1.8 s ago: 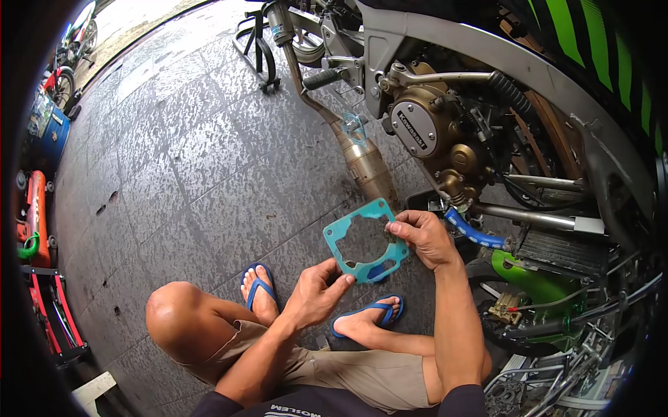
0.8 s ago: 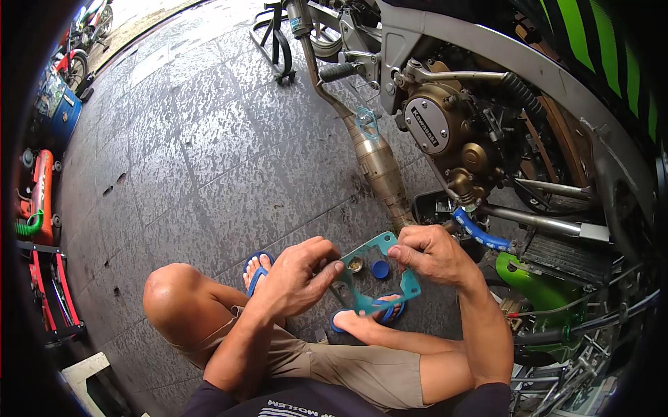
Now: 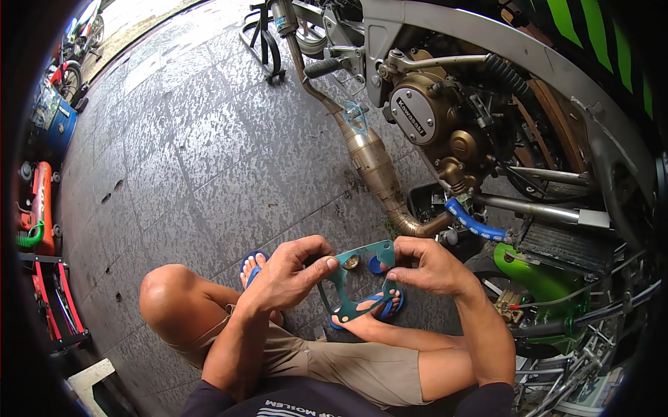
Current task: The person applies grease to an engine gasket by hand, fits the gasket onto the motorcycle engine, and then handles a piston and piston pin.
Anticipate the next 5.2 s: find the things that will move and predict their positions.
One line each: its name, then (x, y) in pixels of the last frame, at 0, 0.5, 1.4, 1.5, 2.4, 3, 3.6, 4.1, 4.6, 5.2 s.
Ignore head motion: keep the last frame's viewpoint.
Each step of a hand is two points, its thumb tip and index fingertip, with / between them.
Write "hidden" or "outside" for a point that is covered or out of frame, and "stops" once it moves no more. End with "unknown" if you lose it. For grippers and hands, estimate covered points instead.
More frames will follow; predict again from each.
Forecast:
teal-green engine gasket: (359, 279) (355, 292) (354, 227) (348, 229) (308, 220) (321, 218) (320, 224) (325, 217) (329, 220) (340, 221)
left hand: (337, 262)/(333, 266) (345, 276)/(331, 277) (347, 274)/(349, 253) (346, 272)/(348, 253) (314, 250)/(315, 241) (326, 252)/(325, 241) (330, 259)/(331, 245) (337, 264)/(337, 246) stops
right hand: (389, 274)/(391, 270) (389, 270)/(392, 265) (389, 230)/(375, 239) (385, 233)/(371, 240) (341, 266)/(348, 262) (348, 240)/(345, 244) (358, 229)/(353, 243) (347, 253)/(347, 261) (370, 215)/(370, 217) (382, 226)/(382, 233)

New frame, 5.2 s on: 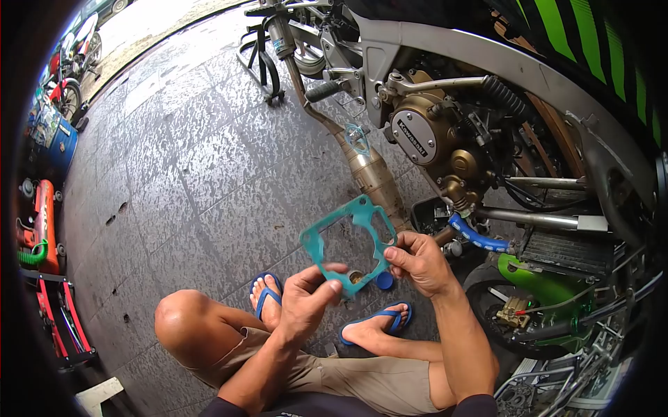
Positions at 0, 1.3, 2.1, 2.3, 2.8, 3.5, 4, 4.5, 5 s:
teal-green engine gasket: (350, 245) (363, 254) (389, 268) (382, 302) (384, 315) (374, 300) (372, 288) (378, 292) (376, 295)
left hand: (345, 285)/(347, 269) (358, 303)/(365, 290) (357, 291)/(349, 260) (365, 276)/(358, 256) (390, 289)/(380, 290) (369, 266)/(361, 268) (353, 250)/(352, 258) (367, 260)/(362, 265) (366, 258)/(361, 263)
right hand: (389, 247)/(390, 254) (384, 244)/(384, 243) (413, 249)/(412, 255) (386, 279)/(402, 282) (385, 304)/(394, 294) (392, 306)/(394, 299) (398, 291)/(397, 294) (403, 274)/(400, 267) (410, 286)/(409, 284)

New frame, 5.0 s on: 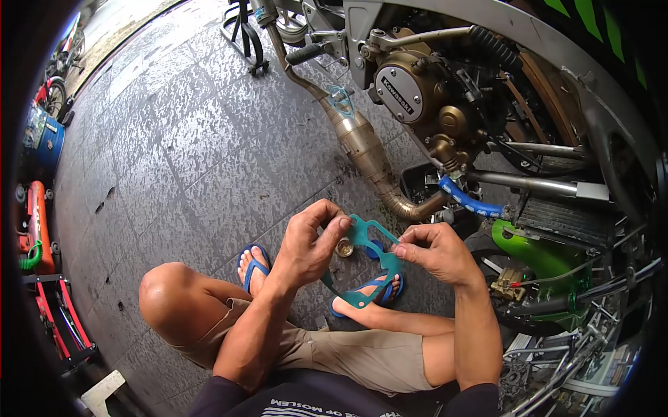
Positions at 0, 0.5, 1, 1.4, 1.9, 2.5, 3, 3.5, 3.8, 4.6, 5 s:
teal-green engine gasket: (361, 261) (357, 248) (359, 256) (361, 262) (360, 255) (362, 279) (364, 254) (356, 239) (352, 235) (356, 211) (355, 205)
left hand: (348, 219)/(343, 225) (323, 211)/(324, 214) (373, 248)/(367, 246) (359, 224)/(352, 227) (341, 215)/(340, 219) (370, 249)/(364, 237) (353, 222)/(349, 229) (324, 202)/(328, 212) (317, 201)/(321, 210) (302, 207)/(314, 212) (300, 207)/(310, 210)
right hand: (397, 250)/(396, 249) (392, 235)/(389, 238) (380, 256)/(384, 249) (387, 257)/(391, 255) (377, 255)/(378, 250) (375, 266)/(383, 262) (387, 268)/(390, 267) (385, 252)/(384, 252) (372, 250)/(371, 254) (345, 239)/(343, 237) (366, 224)/(368, 222)

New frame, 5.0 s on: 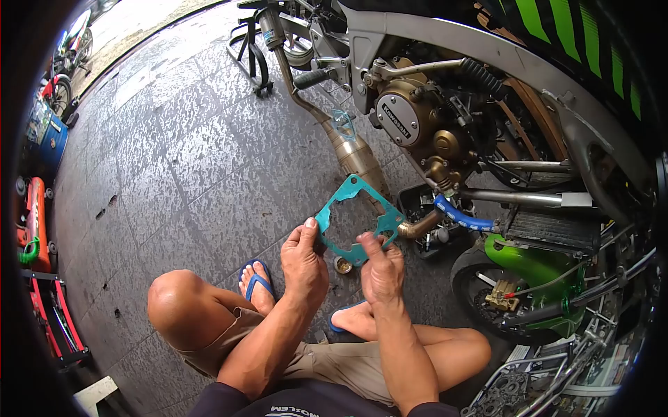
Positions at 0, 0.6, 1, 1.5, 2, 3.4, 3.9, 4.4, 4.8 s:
teal-green engine gasket: (358, 220) (356, 224) (358, 222) (396, 236) (404, 221) (414, 229) (494, 176) (510, 136) (499, 132)
left hand: (308, 222)/(316, 225) (307, 219)/(315, 223) (309, 218)/(318, 221) (337, 218)/(352, 239) (373, 241)/(375, 242) (371, 241)/(368, 235) (463, 179)/(455, 169) (505, 117)/(500, 114) (500, 113)/(491, 101)
right hand: (368, 237)/(370, 235) (406, 225)/(394, 231) (408, 223)/(398, 221) (420, 258)/(425, 247) (450, 262)/(452, 252) (432, 266)/(425, 269) (471, 257)/(463, 251) (444, 270)/(435, 264) (451, 273)/(439, 266)

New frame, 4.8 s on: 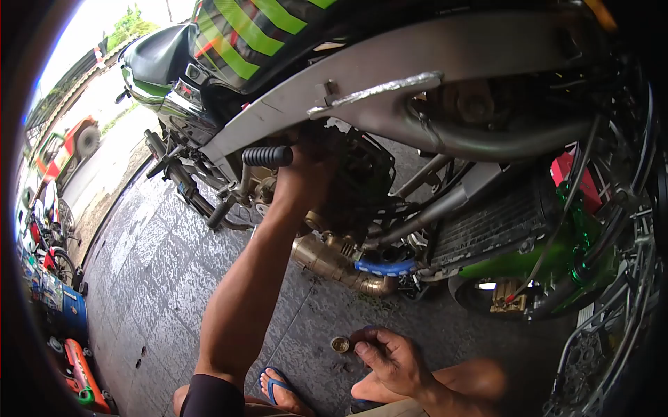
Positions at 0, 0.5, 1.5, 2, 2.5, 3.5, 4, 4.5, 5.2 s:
round blue jar lid: (369, 334) (369, 334) (369, 334) (369, 334) (369, 334) (369, 334) (369, 334) (367, 333) (331, 332)
left hand: (339, 153)/(331, 146) (338, 144)/(331, 144) (326, 150)/(329, 148) (327, 145)/(319, 148) (321, 150)/(319, 143) (286, 313)/(292, 313) (288, 316)/(303, 319) (306, 337)/(311, 340) (301, 338)/(308, 342)
right hand: (359, 346)/(354, 340) (366, 274)/(368, 259) (365, 229)/(368, 236) (364, 228)/(369, 230) (364, 226)/(368, 220) (351, 335)/(358, 331) (407, 304)/(404, 314) (361, 338)/(367, 316) (330, 338)/(329, 316)

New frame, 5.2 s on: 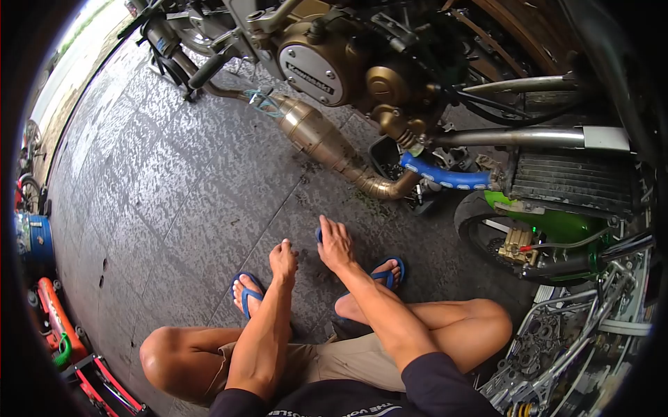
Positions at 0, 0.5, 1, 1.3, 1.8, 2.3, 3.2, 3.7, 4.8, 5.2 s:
round blue jar lid: (322, 235) (325, 220) stops
silver piston with pin: hidden hidden hidden hidden hidden (399, 242) (384, 263) (387, 264) (395, 275) (391, 272)
left hand: (287, 239)/(293, 244) (289, 239)/(295, 244) (290, 239)/(293, 245) (287, 241)/(290, 247) (292, 238)/(294, 242) (352, 228)/(373, 245) (357, 239)/(384, 237) (359, 247)/(381, 238) (376, 253)/(387, 237) (360, 258)/(370, 234)
right hand: (321, 243)/(324, 215) (376, 232)/(383, 223) (422, 222)/(427, 211) (422, 186)/(435, 180) (424, 184)/(434, 181) (409, 261)/(421, 215) (391, 272)/(399, 218) (378, 289)/(399, 220) (395, 309)/(420, 226) (393, 306)/(421, 223)

